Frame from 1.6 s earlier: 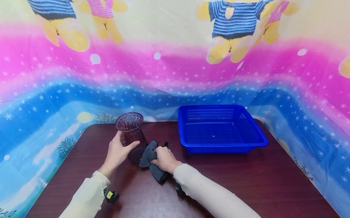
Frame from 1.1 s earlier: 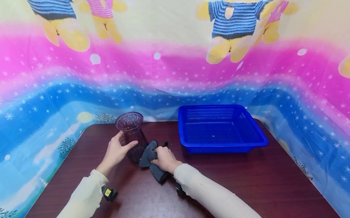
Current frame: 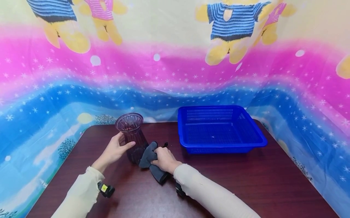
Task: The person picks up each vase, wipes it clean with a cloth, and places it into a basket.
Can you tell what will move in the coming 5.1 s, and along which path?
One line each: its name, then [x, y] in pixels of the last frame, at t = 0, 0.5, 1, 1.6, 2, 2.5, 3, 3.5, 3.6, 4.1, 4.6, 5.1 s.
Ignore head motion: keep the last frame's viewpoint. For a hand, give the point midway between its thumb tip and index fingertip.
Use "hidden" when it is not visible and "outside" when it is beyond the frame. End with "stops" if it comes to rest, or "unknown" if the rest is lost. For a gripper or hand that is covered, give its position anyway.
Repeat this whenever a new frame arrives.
dark gray cloth: [154, 162] [153, 162] [152, 161] [147, 151] [144, 145] [144, 146] [149, 155] [153, 160] [153, 160] [153, 160] [150, 156] [145, 147]
right hand: [153, 159] [153, 160] [152, 159] [148, 149] [145, 142] [146, 144] [150, 153] [153, 159] [153, 159] [152, 158] [150, 153] [145, 144]

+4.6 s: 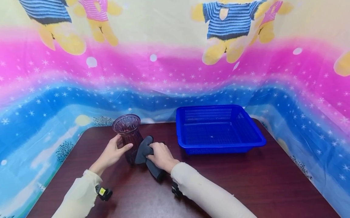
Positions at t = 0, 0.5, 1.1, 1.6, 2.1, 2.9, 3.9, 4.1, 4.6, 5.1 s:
dark gray cloth: [148, 157] [143, 148] [142, 146] [146, 153] [148, 158] [152, 161] [144, 150] [142, 148] [143, 150] [147, 156]
right hand: [149, 154] [143, 146] [143, 144] [147, 151] [149, 156] [150, 157] [145, 147] [143, 145] [144, 147] [148, 153]

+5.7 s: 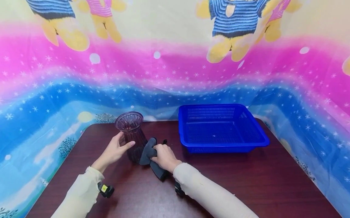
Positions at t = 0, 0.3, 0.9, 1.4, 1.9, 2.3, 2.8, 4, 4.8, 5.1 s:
dark gray cloth: [154, 158] [153, 158] [149, 153] [146, 148] [144, 146] [146, 150] [149, 154] [154, 159] stops
right hand: [153, 154] [152, 154] [150, 151] [146, 145] [145, 143] [148, 147] [150, 151] [153, 157] stops

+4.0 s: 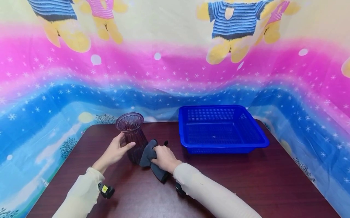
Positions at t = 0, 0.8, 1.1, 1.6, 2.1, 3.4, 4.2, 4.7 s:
dark gray cloth: [154, 160] [154, 160] [154, 161] [156, 161] [158, 163] [177, 169] [191, 172] [202, 174]
right hand: [154, 157] [154, 159] [154, 159] [156, 161] [157, 163] [175, 169] [189, 172] [200, 175]

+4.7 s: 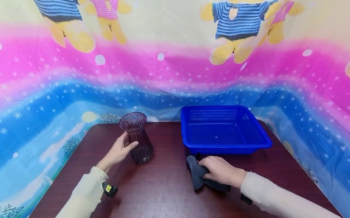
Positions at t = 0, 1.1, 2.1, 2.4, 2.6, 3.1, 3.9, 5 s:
dark gray cloth: [205, 174] [209, 175] [211, 178] stops
right hand: [203, 175] [204, 177] [204, 181] [202, 176] [202, 180] [199, 177] [205, 166] [229, 145]

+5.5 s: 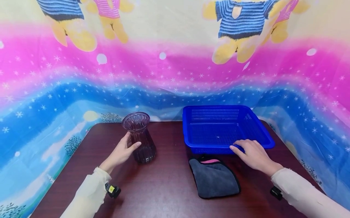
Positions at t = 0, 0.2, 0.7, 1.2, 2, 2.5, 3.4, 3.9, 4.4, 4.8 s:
purple glass vase: [140, 137] [140, 138] [140, 137] [140, 137] [140, 137] [140, 137] [141, 134] [145, 127] [149, 122] [153, 118]
left hand: [139, 135] [138, 135] [139, 136] [142, 137] [143, 137] [143, 137] [144, 135] [149, 128] [152, 124] [157, 120]

